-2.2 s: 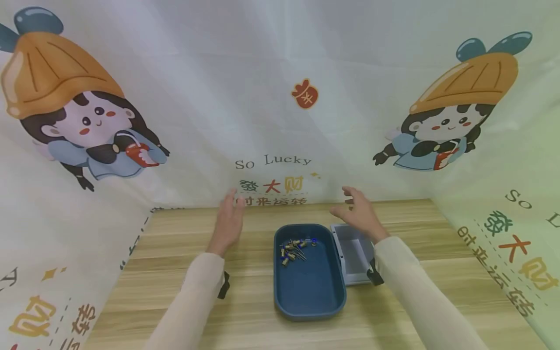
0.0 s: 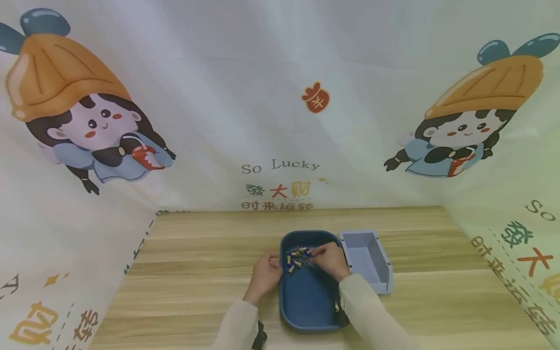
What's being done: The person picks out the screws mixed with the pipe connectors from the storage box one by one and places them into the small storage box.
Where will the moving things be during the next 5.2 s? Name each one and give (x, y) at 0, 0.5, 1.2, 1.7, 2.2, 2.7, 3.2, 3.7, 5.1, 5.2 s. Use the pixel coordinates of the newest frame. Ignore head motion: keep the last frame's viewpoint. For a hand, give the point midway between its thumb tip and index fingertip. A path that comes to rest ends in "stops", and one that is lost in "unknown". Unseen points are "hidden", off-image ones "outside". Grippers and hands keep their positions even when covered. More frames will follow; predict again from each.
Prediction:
thin metal screw: hidden hidden hidden hidden (305, 255) (303, 251) (337, 240) (354, 247) hidden hidden
right hand: (302, 252) (303, 257) (305, 259) (303, 255) (298, 251) (299, 248) (332, 237) (350, 247) (345, 254) (345, 250)

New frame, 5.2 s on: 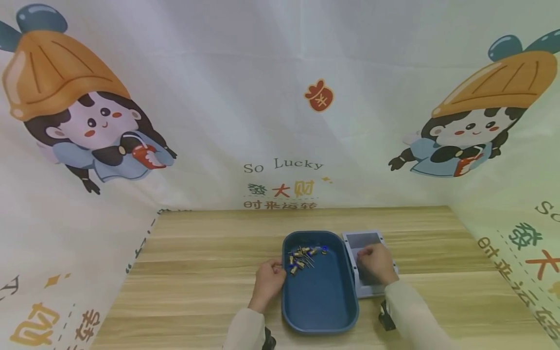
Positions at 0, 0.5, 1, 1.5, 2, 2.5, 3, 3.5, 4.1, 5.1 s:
thin metal screw: hidden hidden hidden hidden hidden hidden hidden (308, 257) (309, 237) (351, 237)
right hand: (348, 251) (323, 237) (303, 249) (302, 253) (302, 256) (302, 258) (307, 259) (306, 256) (304, 236) (345, 235)

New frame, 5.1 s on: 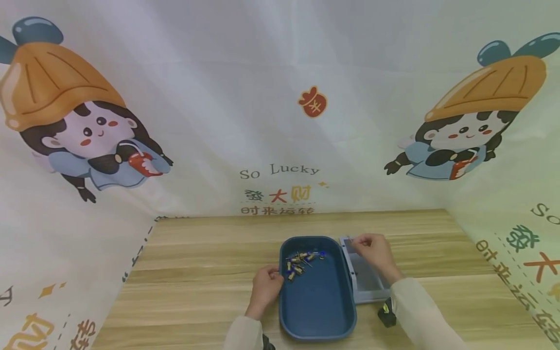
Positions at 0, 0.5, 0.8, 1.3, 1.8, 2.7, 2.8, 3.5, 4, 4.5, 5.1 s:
thin metal screw: (348, 241) (352, 249) (352, 254) hidden hidden hidden hidden hidden hidden hidden hidden
right hand: (343, 240) (344, 249) (345, 252) (347, 258) (346, 262) (346, 262) (346, 260) (337, 242) (316, 242) (303, 247) (299, 254)

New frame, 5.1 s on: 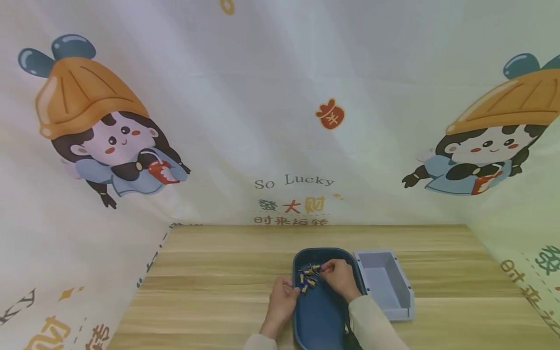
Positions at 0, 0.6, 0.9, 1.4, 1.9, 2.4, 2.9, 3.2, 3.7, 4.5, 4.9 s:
thin metal screw: hidden hidden hidden hidden (320, 267) (322, 257) (336, 256) (352, 255) (368, 260) hidden hidden
right hand: (312, 265) (314, 268) (314, 270) (317, 271) (314, 264) (316, 255) (329, 255) (345, 254) (361, 259) (361, 272) (360, 275)

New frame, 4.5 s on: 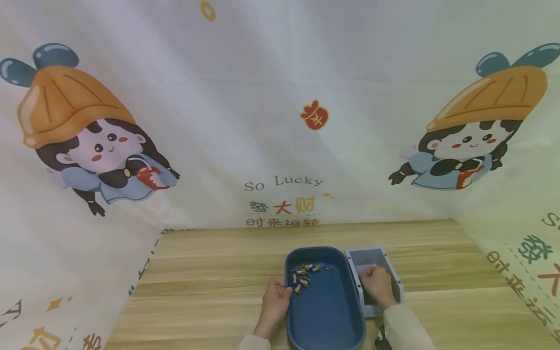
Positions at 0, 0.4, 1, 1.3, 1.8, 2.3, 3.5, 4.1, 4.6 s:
right hand: (353, 270) (352, 273) (351, 275) (351, 269) (345, 252) (332, 246) (304, 269) stops

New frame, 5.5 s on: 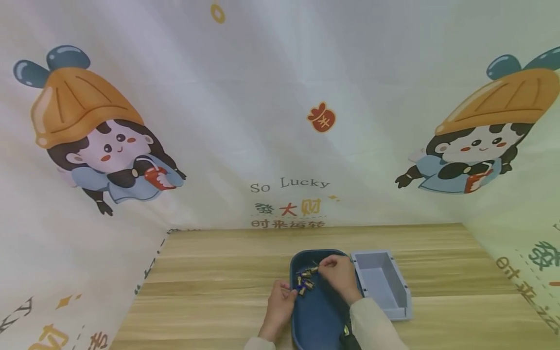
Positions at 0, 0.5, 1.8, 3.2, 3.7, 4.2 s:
thin metal screw: (315, 263) (328, 260) (363, 273) hidden hidden hidden
right hand: (311, 260) (322, 258) (356, 269) (357, 280) (357, 276) (354, 264)

